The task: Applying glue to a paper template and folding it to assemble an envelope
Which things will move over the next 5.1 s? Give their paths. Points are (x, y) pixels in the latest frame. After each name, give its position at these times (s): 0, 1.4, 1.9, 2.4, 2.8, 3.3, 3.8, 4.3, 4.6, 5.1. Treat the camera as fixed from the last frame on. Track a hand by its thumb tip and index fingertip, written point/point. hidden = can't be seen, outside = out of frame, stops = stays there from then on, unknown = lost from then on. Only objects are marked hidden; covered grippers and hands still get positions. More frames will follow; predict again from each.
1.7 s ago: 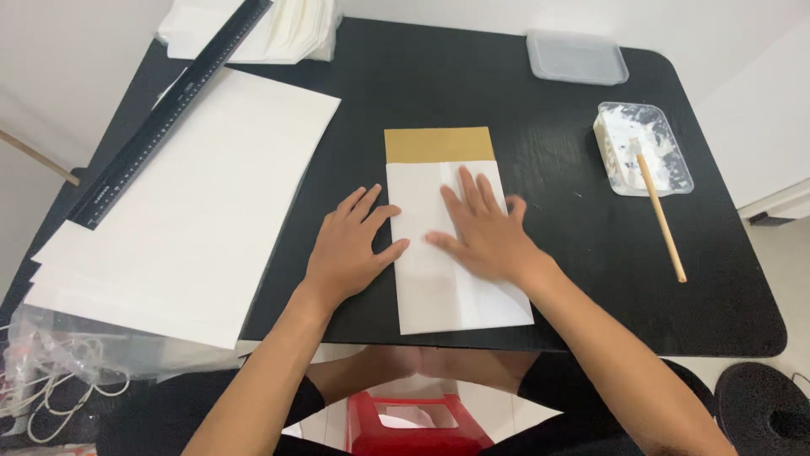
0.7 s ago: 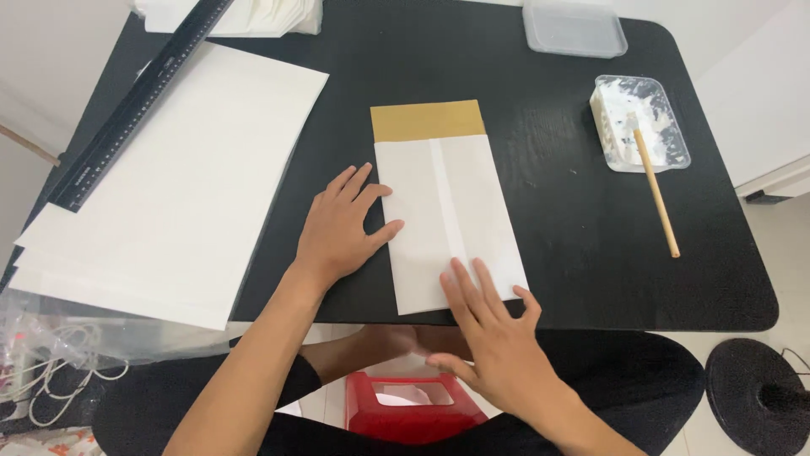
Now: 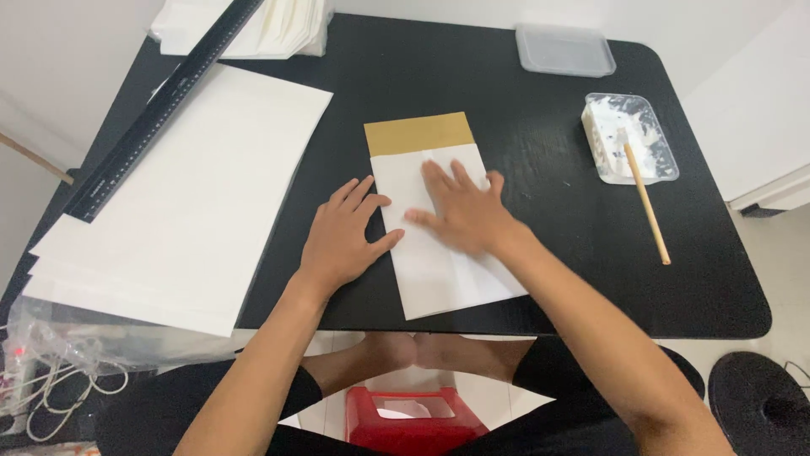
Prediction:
left hand: (402, 229)/(388, 205) (395, 228)/(393, 218) (410, 243)/(412, 241) (408, 244)/(412, 242) (405, 240)/(406, 239) (401, 235)/(396, 247) (459, 239)/(451, 244) (506, 241)/(503, 239) (499, 247)/(496, 245) (445, 250)/(442, 252)
right hand: (405, 209)/(426, 168) (407, 351)/(432, 310) (402, 338)/(423, 294) (404, 334)/(422, 294) (402, 319)/(426, 282) (405, 322)/(428, 293) (405, 323)/(427, 290) (405, 324)/(426, 290) (405, 323)/(428, 299) (404, 322)/(424, 297)

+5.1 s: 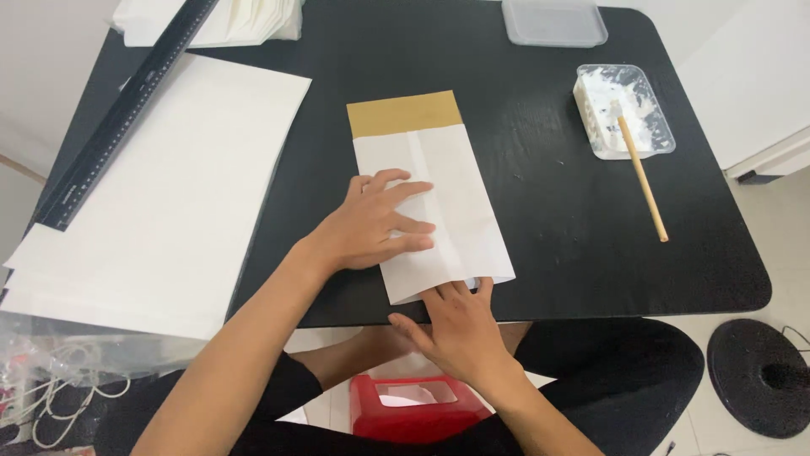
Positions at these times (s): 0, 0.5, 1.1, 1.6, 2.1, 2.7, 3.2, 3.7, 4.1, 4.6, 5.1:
white paper envelope with tan template insert: (427, 193) (426, 192) (423, 193) (422, 190) (420, 188) (420, 188) (425, 186) (425, 184) (425, 183) (424, 177) (419, 175)
left hand: (433, 239)/(431, 240) (384, 253)/(378, 247) (375, 236)/(374, 237) (374, 230)/(379, 230) (377, 229)/(376, 231) (376, 223)/(368, 234) (378, 213)/(368, 232) (384, 202)/(380, 218) (398, 199)/(397, 202) (401, 194)/(401, 206) (402, 194)/(402, 221)
right hand: (394, 315)/(415, 287) (395, 318)/(413, 280) (392, 311)/(419, 275) (399, 298)/(424, 246) (408, 305)/(437, 221) (492, 220)/(481, 209) (493, 223)/(483, 211) (493, 230)/(483, 208) (493, 229)/(484, 206) (495, 253)/(491, 224) (414, 257)/(432, 239)

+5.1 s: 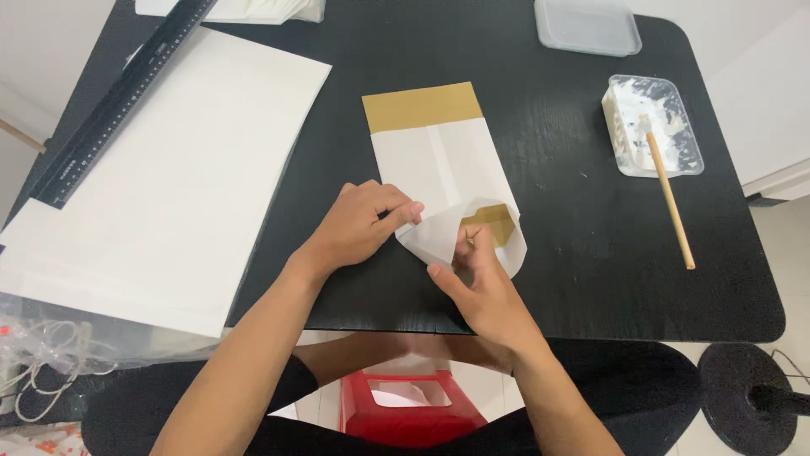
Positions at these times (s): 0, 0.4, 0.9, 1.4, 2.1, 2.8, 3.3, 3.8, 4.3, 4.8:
left hand: (425, 201)/(419, 227) (429, 204)/(405, 239) (429, 206)/(412, 235) (417, 217)/(417, 219) (403, 207)/(405, 211) (400, 197)/(398, 204) stops
right hand: (432, 269)/(452, 251) (440, 258)/(463, 240) (443, 261)/(464, 242) (447, 257)/(469, 233) (529, 227)/(521, 197) (504, 267)/(484, 246) (491, 293)/(466, 278) (421, 273)/(412, 245) (410, 288)/(418, 247) (440, 318)/(450, 277)

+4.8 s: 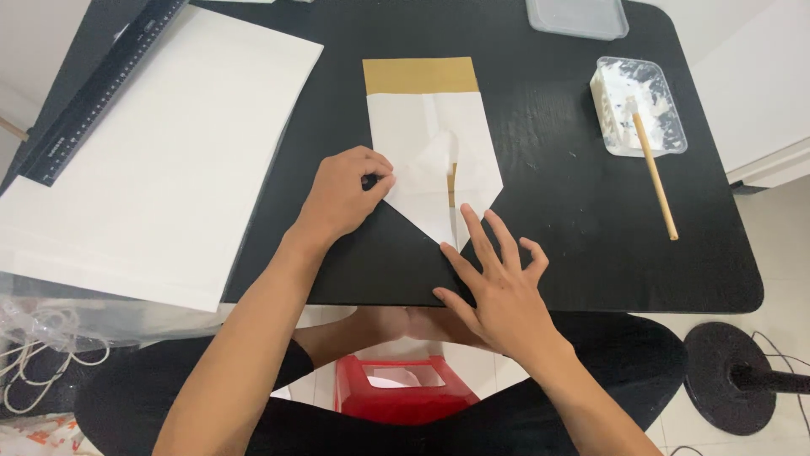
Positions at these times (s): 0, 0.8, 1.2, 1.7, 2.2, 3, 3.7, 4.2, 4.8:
left hand: (391, 176)/(392, 182) (393, 177)/(393, 183) (391, 177)/(394, 181) (390, 176)/(392, 180) (408, 177)/(409, 176) (410, 184)/(409, 185) (395, 177)/(390, 189) (389, 181)/(384, 187) (388, 184)/(385, 193)
right hand: (435, 292)/(444, 253) (471, 255)/(493, 215) (467, 251)/(470, 246) (438, 108)/(435, 101) (442, 206)/(456, 181) (455, 198)/(474, 167) (506, 171)/(495, 170) (437, 140)/(425, 139) (403, 184)/(411, 180)

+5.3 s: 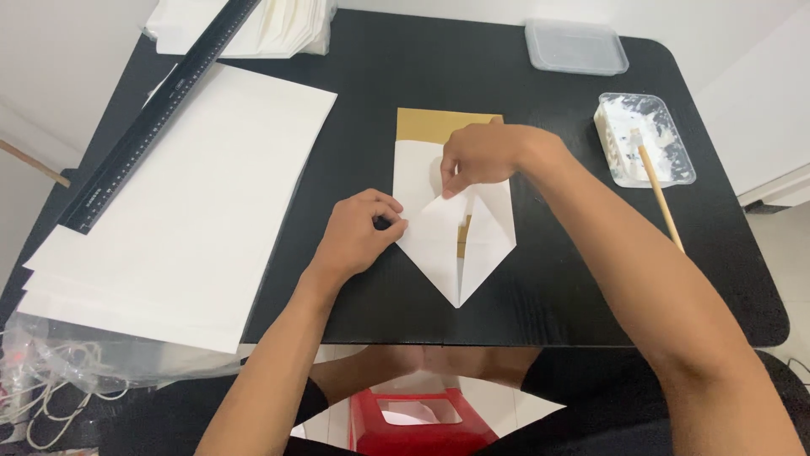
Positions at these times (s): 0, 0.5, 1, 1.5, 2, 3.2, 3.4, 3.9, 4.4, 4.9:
left hand: (405, 223)/(401, 231) (408, 229)/(400, 235) (411, 229)/(402, 229) (508, 195)/(499, 196) (499, 220)/(489, 210) (477, 213)/(478, 197) (473, 207)/(471, 187) (465, 183)/(465, 174) (460, 166)/(454, 162) (446, 184)/(449, 178)
right hand: (444, 191)/(449, 192) (507, 205)/(504, 208) (505, 226)/(501, 226) (509, 228)/(505, 230) (508, 230)/(506, 233) (507, 229)/(502, 229) (508, 230)/(505, 231) (508, 230)/(503, 230) (509, 230)/(504, 229) (507, 229)/(500, 224)

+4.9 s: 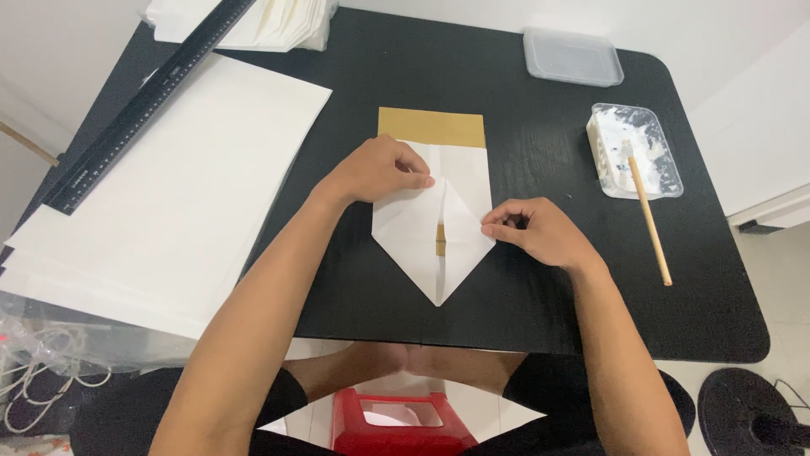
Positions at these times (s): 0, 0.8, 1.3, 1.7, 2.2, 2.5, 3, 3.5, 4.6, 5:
left hand: (429, 183)/(433, 177) (398, 221)/(393, 219) (395, 220)/(402, 207) (394, 221)/(401, 200) (393, 221)/(400, 202) (393, 222)/(400, 202) (392, 221)/(400, 210) stops
right hand: (488, 231)/(483, 227) (487, 231)/(484, 225) (473, 214)/(471, 206) (449, 187)/(443, 186) (446, 184)/(441, 178) (444, 181)/(441, 175) (460, 190)/(457, 179) (511, 266)/(485, 247) (456, 293)/(447, 303) (396, 276)/(391, 251)

